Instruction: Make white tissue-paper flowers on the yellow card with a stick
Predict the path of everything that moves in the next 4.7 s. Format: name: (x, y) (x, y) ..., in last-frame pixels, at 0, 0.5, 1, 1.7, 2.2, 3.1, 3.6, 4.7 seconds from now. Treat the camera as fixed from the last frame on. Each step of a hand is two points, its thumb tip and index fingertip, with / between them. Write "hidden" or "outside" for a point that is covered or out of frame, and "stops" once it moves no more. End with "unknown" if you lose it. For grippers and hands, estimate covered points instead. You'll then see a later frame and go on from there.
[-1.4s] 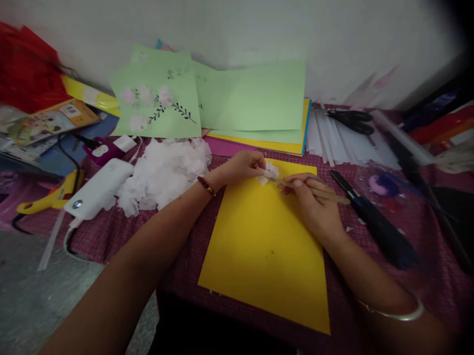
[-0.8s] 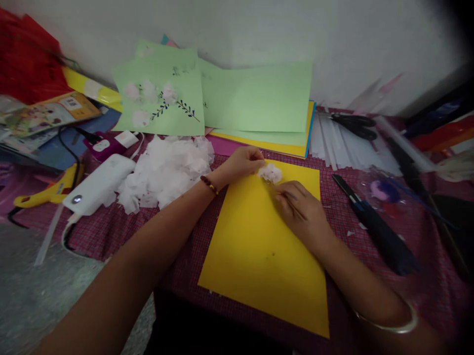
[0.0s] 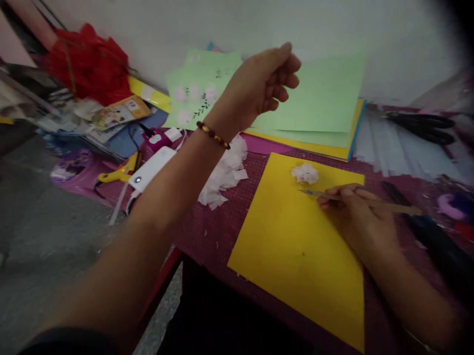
thin wooden stick: (361, 202) (363, 202) (366, 203) (369, 199) (355, 195) (358, 184) (377, 194) (328, 205)
small white tissue piece: hidden hidden hidden hidden (291, 156) (293, 185) (307, 176) (307, 171)
left hand: (283, 52)/(294, 75) (196, 195)/(213, 194) (222, 175)/(219, 181) (232, 164)/(231, 165) (288, 159)/(293, 154) (291, 185)/(291, 185) (301, 177)/(299, 179) (307, 169)/(300, 171)

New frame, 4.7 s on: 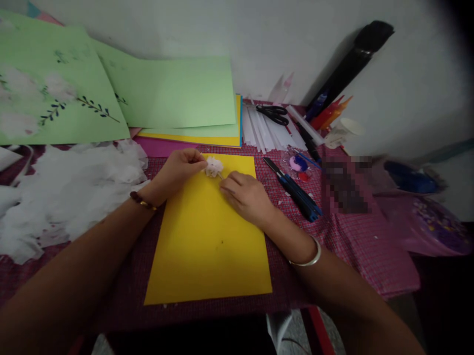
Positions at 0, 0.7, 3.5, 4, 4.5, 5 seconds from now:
thin wooden stick: (231, 191) (228, 171) hidden hidden (155, 255) (269, 231)
left hand: (209, 165)/(205, 167) (229, 174)/(224, 195) unknown
right hand: (223, 189)/(221, 193) (231, 192)/(221, 159) (390, 216)/(372, 201) (376, 214)/(362, 201) (375, 243)/(364, 220) (251, 238)/(240, 232)

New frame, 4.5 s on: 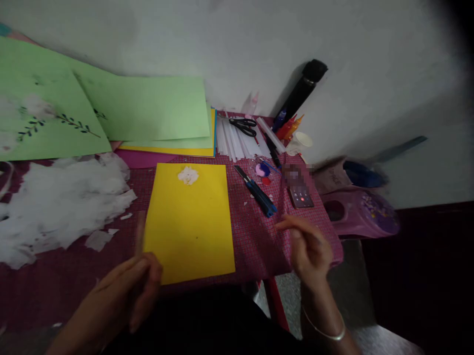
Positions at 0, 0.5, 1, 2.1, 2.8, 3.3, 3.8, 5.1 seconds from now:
thin wooden stick: (139, 251) (222, 227) (213, 220) (226, 212) (213, 192) (216, 189) (215, 190) (219, 187)
small white tissue piece: (98, 240) (98, 240) (98, 241) (172, 194) (178, 181) stops
left hand: (149, 258)/(156, 285) (174, 317)/(184, 307) (82, 249)/(89, 246) (169, 191)/(167, 193) (169, 182)/(170, 182) stops
right hand: (292, 230)/(284, 216) (211, 233)/(203, 229) (196, 219)/(192, 221) (208, 202)/(201, 200) (200, 188)/(196, 190) (204, 184)/(198, 185) (204, 186)/(198, 189) (208, 183)/(207, 186)

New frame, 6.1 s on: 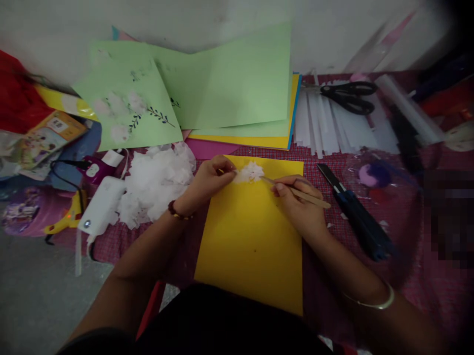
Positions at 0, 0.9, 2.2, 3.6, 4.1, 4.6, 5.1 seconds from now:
thin wooden stick: (296, 192) (288, 197) (310, 188) (296, 195) (287, 215) (295, 216) (291, 210)
small white tissue piece: (241, 177) (254, 178) hidden hidden hidden hidden hidden
small white tissue piece: hidden hidden hidden (185, 200) (239, 215) (263, 218) (264, 211)
left hand: (234, 174)/(234, 176) (247, 175)/(248, 179) (167, 95)/(183, 108) (185, 192)/(188, 197) (239, 217)/(241, 198) (267, 220)/(266, 202) (260, 214)/(255, 213)
right hand: (277, 184)/(274, 186) (272, 188)/(268, 191) (293, 185)/(283, 192) (282, 191)/(274, 192) (264, 213)/(264, 206) (266, 217)/(274, 211) (264, 211)/(272, 207)

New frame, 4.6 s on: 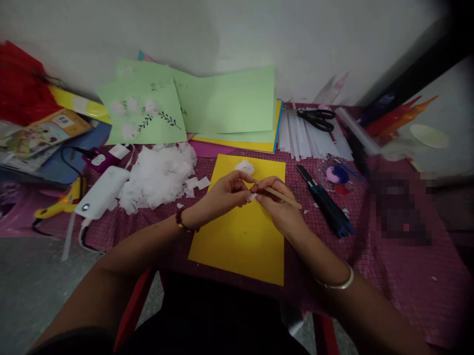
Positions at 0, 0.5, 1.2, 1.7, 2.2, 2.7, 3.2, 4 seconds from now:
thin wooden stick: (276, 193) (274, 192) (268, 194) (266, 196) (267, 191) (267, 187) (269, 184) (266, 187)
small white tissue piece: (253, 196) (253, 194) (249, 196) (248, 194) (225, 152) (231, 161) (235, 166) (241, 170)
left hand: (255, 196)/(255, 185) (250, 196)/(246, 196) (246, 194)/(242, 196) (253, 199)/(248, 189) (227, 156)/(221, 154) (230, 164)/(228, 164) (231, 168)/(232, 169) (237, 172)/(238, 169)

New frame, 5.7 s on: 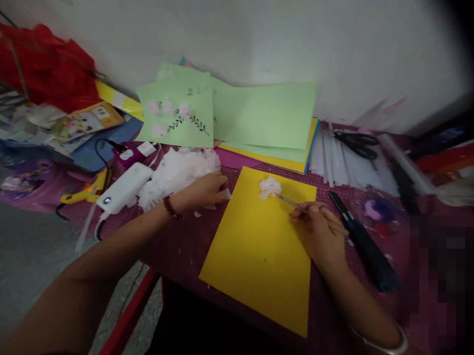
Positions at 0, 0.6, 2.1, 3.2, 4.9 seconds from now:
thin wooden stick: (311, 214) (299, 212) (305, 207) (293, 218) (339, 279)
small white tissue piece: (226, 193) (262, 175) (269, 194) (271, 185) hidden
left hand: (228, 198)/(227, 196) (257, 179)/(260, 178) (268, 192)/(268, 192) (265, 173)/(269, 171) (218, 224)/(220, 221)
right hand: (311, 209)/(300, 211) (295, 207)/(288, 215) (303, 201)/(295, 203) (287, 214)/(280, 212) (343, 282)/(324, 272)

